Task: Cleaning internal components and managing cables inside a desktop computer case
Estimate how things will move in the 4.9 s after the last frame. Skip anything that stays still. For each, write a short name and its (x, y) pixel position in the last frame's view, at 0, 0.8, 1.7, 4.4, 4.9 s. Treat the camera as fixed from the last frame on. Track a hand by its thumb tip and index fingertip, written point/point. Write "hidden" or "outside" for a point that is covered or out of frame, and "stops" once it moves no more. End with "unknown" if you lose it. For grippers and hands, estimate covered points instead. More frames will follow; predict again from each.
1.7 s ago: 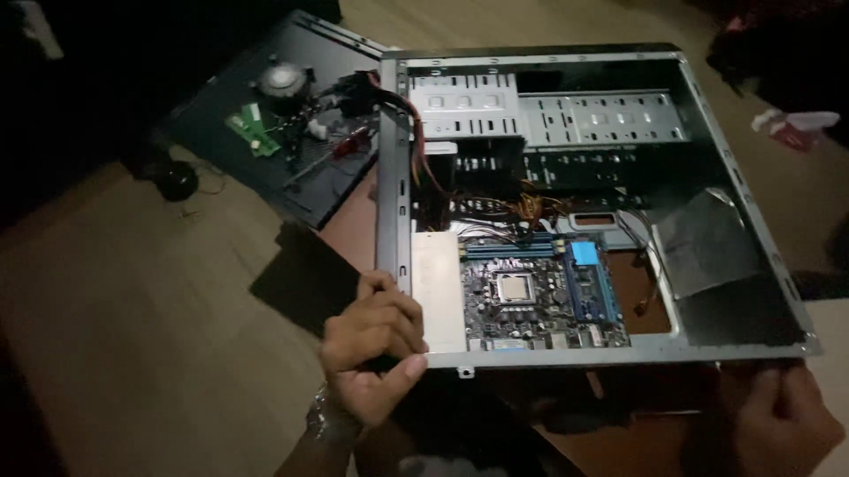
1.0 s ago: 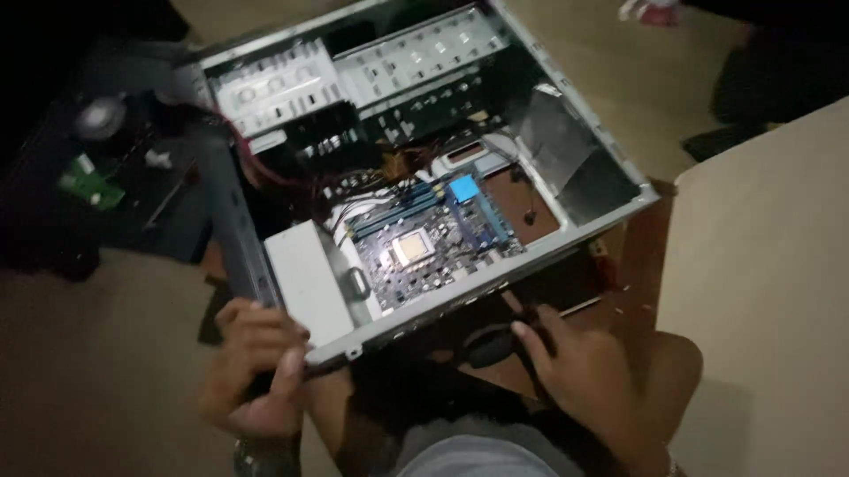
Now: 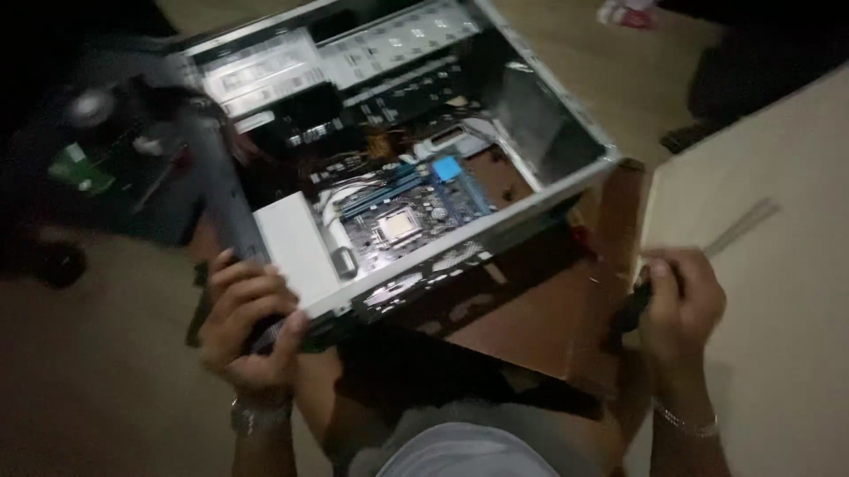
desktop computer case: (378, 166) (378, 165) (380, 173) (399, 167) (399, 167)
black and red screwdriver: (670, 276) (658, 238) (624, 307) hidden hidden
paintbrush with red-tipped handle: (578, 228) (635, 184) (579, 200) stops
left hand: (304, 305)/(300, 307) (324, 310)/(324, 312) (332, 308)/(332, 305) (472, 425)/(492, 361) (474, 416)/(490, 365)
right hand: (649, 271)/(640, 253) (623, 225)/(640, 217) (604, 317)/(611, 267) unknown

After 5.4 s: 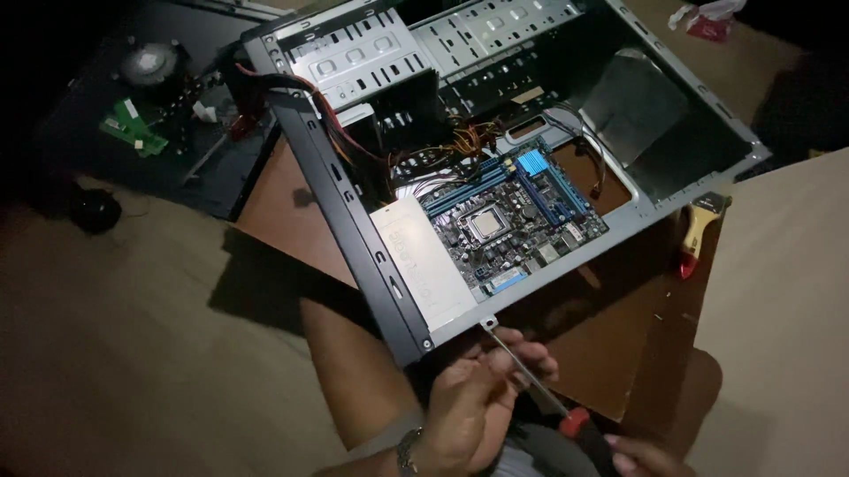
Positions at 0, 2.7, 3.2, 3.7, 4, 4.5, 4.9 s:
black and red screwdriver: (570, 419) hidden hidden (752, 314) (715, 303) (753, 322) (688, 240)
small silver screw: hidden hidden hidden (711, 309) (690, 303) (669, 320) (669, 320)

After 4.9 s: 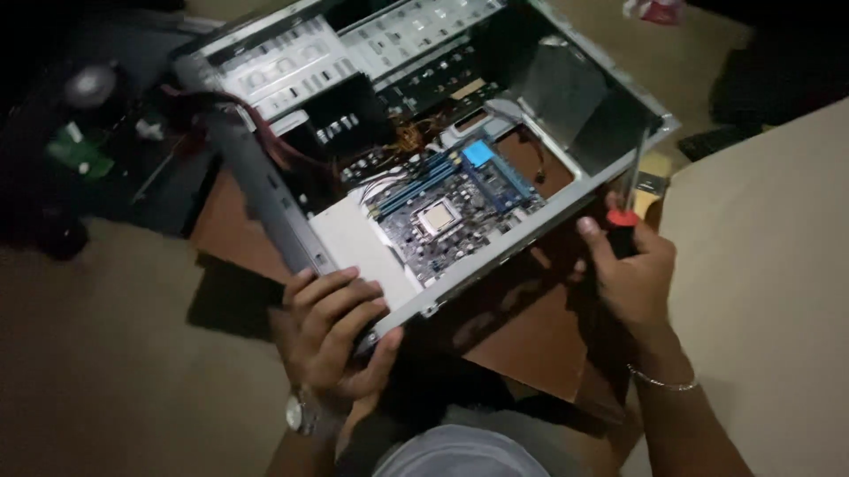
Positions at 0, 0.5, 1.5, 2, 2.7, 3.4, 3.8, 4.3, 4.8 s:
desktop computer case: (405, 159) (421, 165) stops
black and red screwdriver: (622, 219) (575, 338) (489, 391) (491, 400) (493, 388) (499, 378) stops
left hand: (400, 323)/(386, 301) (406, 397)/(387, 371) (451, 357)/(476, 379) (448, 372)/(468, 379) (489, 380)/(484, 369) (484, 375)/(487, 346) (490, 385)/(496, 349) (480, 361)/(503, 353) (467, 350)/(500, 341)
right hand: (585, 227)/(596, 201) (558, 372)/(554, 334) (506, 420)/(499, 392) (522, 414)/(500, 410) (505, 409)/(505, 383) (520, 429)/(524, 394) (546, 420)/(539, 390) (527, 431)/(540, 391) (526, 433)/(522, 401)

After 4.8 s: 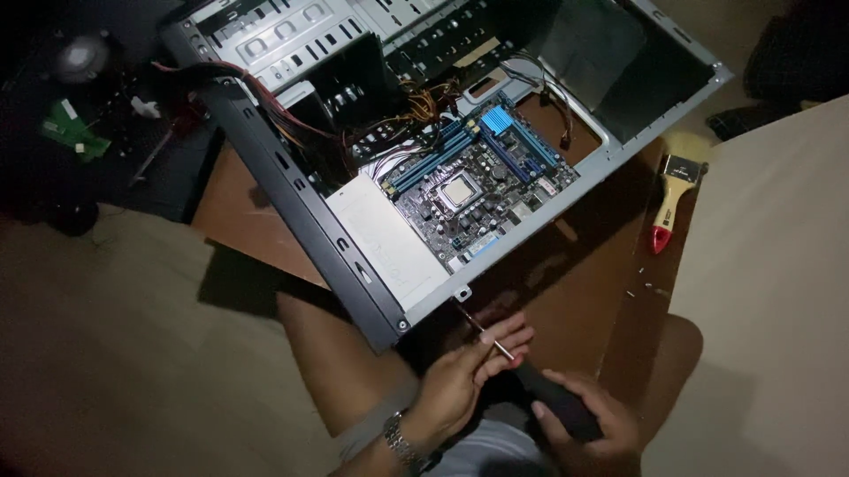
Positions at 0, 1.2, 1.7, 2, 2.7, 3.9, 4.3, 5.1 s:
desktop computer case: (438, 133) (438, 133) (438, 133) (438, 133) (414, 131) (376, 104) outside outside
black and red screwdriver: (517, 363) (626, 364) (593, 379) (680, 327) (690, 219) (692, 130) (603, 144) (554, 157)
small silver screw: hidden (522, 349) (546, 360) (655, 319) hidden hidden hidden hidden
left hand: (485, 334)/(519, 324) (516, 359)/(525, 347) (550, 378)/(552, 353) (548, 372)/(547, 353) (323, 318)/(347, 319) (153, 322)/(188, 321) (42, 160)/outside outside
right hand: (542, 414)/(539, 381) (609, 416)/(595, 378) (550, 373)/(554, 365) (652, 328)/(663, 327) (643, 212)/(671, 147) (612, 130)/(622, 122) (565, 134)/(533, 140) (572, 173)/(555, 154)

